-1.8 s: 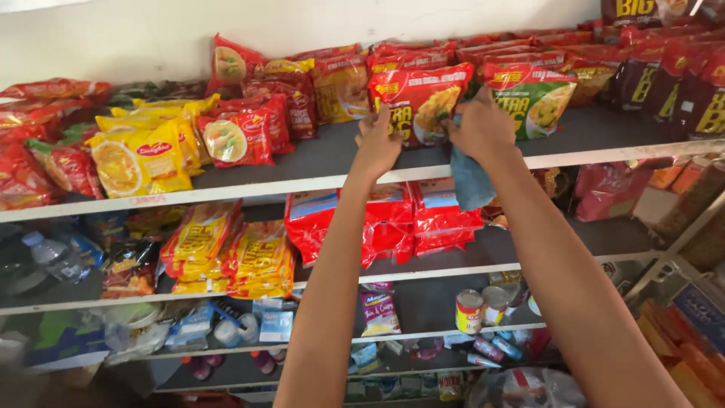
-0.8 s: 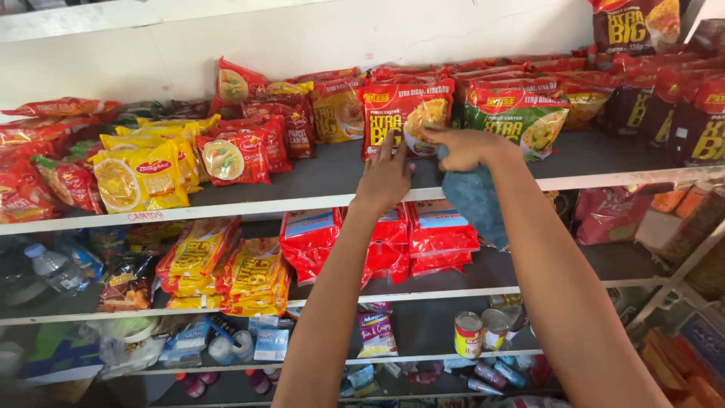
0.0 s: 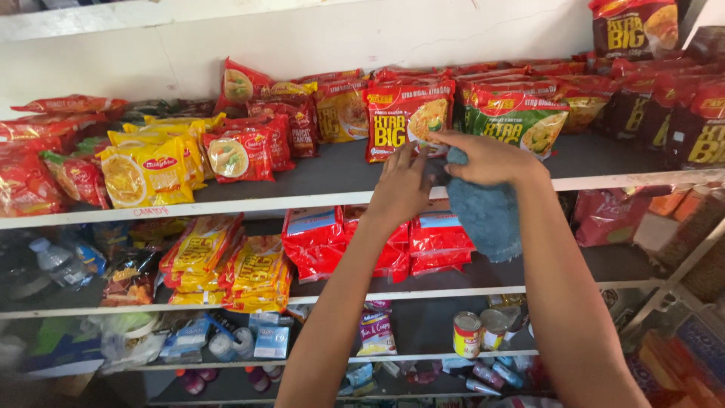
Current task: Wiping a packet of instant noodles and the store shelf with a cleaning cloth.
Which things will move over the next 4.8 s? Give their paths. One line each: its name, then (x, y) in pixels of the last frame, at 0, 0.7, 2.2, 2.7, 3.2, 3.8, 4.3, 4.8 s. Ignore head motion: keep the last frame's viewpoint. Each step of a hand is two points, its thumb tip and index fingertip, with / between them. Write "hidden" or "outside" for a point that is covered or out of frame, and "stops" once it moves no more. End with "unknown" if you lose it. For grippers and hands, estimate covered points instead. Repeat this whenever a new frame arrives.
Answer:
yellow Xtra Big noodle packet: (257, 266) (257, 266) (257, 266) (256, 270) (249, 310) (232, 378) outside outside
blue cleaning cloth: (485, 210) (441, 336) (214, 380) (243, 363) outside outside (172, 397) (206, 396)
left hand: (432, 180)/(424, 147) (408, 319)/(402, 282) (217, 334)/(209, 303) (230, 305)/(219, 282) (218, 320)/(231, 311) (171, 366)/(202, 340) (196, 395)/(228, 372) (212, 399)/(238, 368)
right hand: (447, 171)/(431, 131) (422, 305)/(420, 258) (209, 344)/(215, 302) (239, 321)/(261, 288) (237, 382)/(246, 343) outside/(277, 401) outside/(170, 378) outside/(196, 392)

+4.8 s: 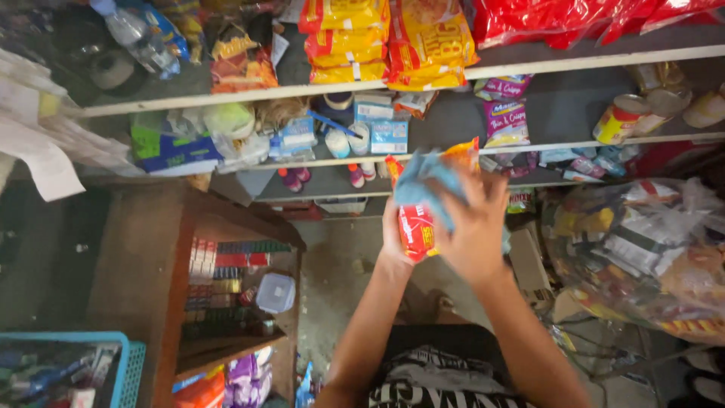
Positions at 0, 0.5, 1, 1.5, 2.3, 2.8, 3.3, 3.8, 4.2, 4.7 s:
yellow Xtra Big noodle packet: (424, 210) (460, 172) (438, 163) (408, 167) (468, 174) (460, 178) (458, 177) (434, 189) (440, 190) (430, 192)
blue cleaning cloth: (431, 185) (442, 210) (431, 215) (478, 217) (510, 241) (527, 232) (531, 218) (502, 232) (527, 172) (465, 197)
left hand: (401, 188)/(419, 157) (411, 159)/(454, 149) (385, 156)/(436, 130) (361, 176)/(385, 144) (412, 172)/(412, 158) (395, 172)/(407, 172) (399, 177)/(397, 180) (384, 179)/(406, 155) (369, 174)/(414, 148) (399, 166)/(438, 150)
right hand: (438, 212)/(425, 181) (431, 239)/(425, 212) (427, 241)/(411, 226) (476, 186)/(472, 169) (502, 183)/(489, 169) (509, 187)/(506, 189) (503, 184)/(517, 185) (484, 189)/(495, 198) (520, 151)/(543, 119) (449, 164)/(438, 148)

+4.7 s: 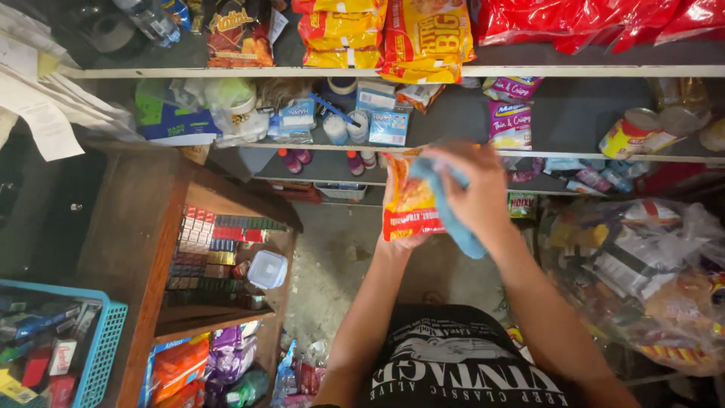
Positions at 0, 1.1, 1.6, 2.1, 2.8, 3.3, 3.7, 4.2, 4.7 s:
yellow Xtra Big noodle packet: (415, 195) (426, 178) (448, 183) (439, 178) (444, 188) (438, 186) (415, 199) (417, 184) (412, 179)
blue cleaning cloth: (449, 204) (431, 211) (425, 206) (421, 213) (424, 207) (416, 202) (462, 212) (428, 194) (434, 233)
left hand: (389, 165)/(430, 153) (384, 161)/(429, 150) (418, 180)/(435, 172) (420, 173)/(444, 160) (419, 195)/(430, 182) (408, 186)/(427, 172) (390, 180)/(417, 163) (388, 168)/(416, 142) (400, 166)/(390, 144)
right hand: (437, 168)/(427, 151) (431, 232)/(414, 212) (419, 228)/(401, 216) (424, 238)/(403, 219) (425, 226)/(407, 208) (399, 217)/(409, 191) (456, 167)/(461, 152) (422, 220)/(424, 186) (417, 214)/(443, 163)

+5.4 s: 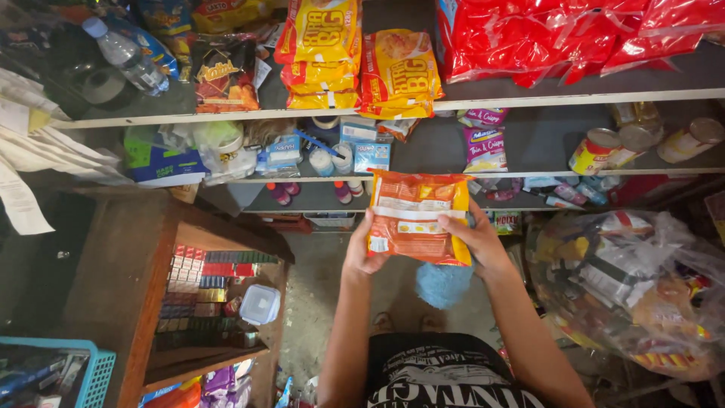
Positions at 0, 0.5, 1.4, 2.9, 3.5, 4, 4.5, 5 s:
yellow Xtra Big noodle packet: (419, 216) (410, 207) (408, 190) (425, 206) (407, 199) (440, 188) (440, 195) (405, 197)
blue cleaning cloth: (443, 280) (471, 238) (411, 224) (478, 207) (456, 215) (449, 265) (448, 268) (496, 203)
left hand: (368, 210)/(391, 204) (358, 200)/(380, 189) (371, 197)/(397, 189) (375, 203)/(404, 191) (359, 201)/(386, 185) (460, 241)/(472, 221) (411, 207)/(382, 173) (394, 215)/(388, 192)
right hand: (445, 218)/(446, 193) (466, 204)/(473, 183) (401, 241)/(397, 217) (473, 169)/(479, 157) (458, 195)/(460, 178) (466, 189)/(443, 175) (462, 215)/(458, 176) (526, 169)/(520, 145)

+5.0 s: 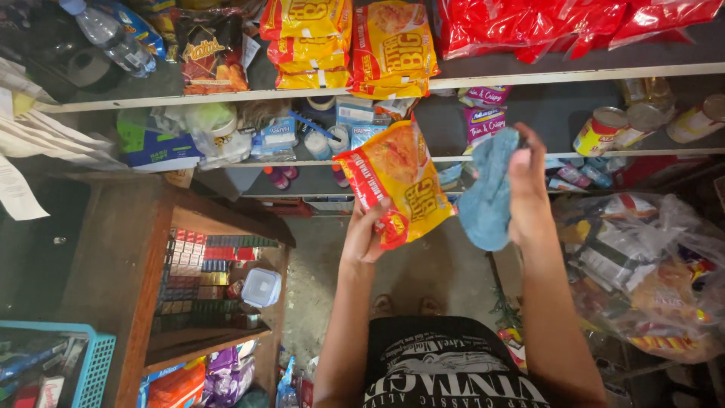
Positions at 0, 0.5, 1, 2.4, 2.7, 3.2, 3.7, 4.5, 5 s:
yellow Xtra Big noodle packet: (397, 184) (402, 209) (404, 176) (402, 199) (404, 207) (403, 195) (397, 205) (400, 211) (393, 195)
blue cleaning cloth: (489, 190) (436, 197) (409, 207) (426, 198) (413, 188) (438, 188) (447, 236) (460, 240) (448, 233)
left hand: (385, 203)/(379, 179) (394, 204)/(401, 182) (374, 194)/(380, 172) (409, 228)/(397, 177) (411, 228)/(403, 178) (394, 204)/(384, 175) (384, 204)/(374, 174) (326, 183)/(371, 180) (339, 186)/(339, 197)
right hand: (521, 154)/(517, 128) (426, 177)/(424, 156) (396, 225)/(395, 197) (431, 203)/(402, 168) (417, 219)/(392, 176) (432, 211)/(418, 170) (451, 207)/(451, 183) (447, 199)/(443, 196) (447, 193)/(443, 191)

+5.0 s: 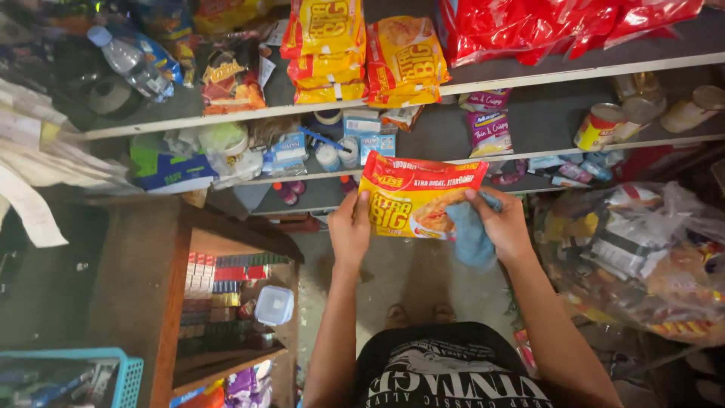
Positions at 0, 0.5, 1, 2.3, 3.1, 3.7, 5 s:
yellow Xtra Big noodle packet: (419, 197) (430, 177) (528, 104) outside outside outside outside
blue cleaning cloth: (472, 231) (493, 235) (589, 172) outside outside outside (623, 129)
left hand: (363, 193)/(363, 203) (372, 164)/(376, 179) (442, 90)/(436, 110) outside outside outside (568, 96)/(563, 65)
right hand: (469, 193)/(464, 191) (484, 190)/(480, 182) (582, 122)/(577, 113) outside outside outside (640, 61)/(670, 13)

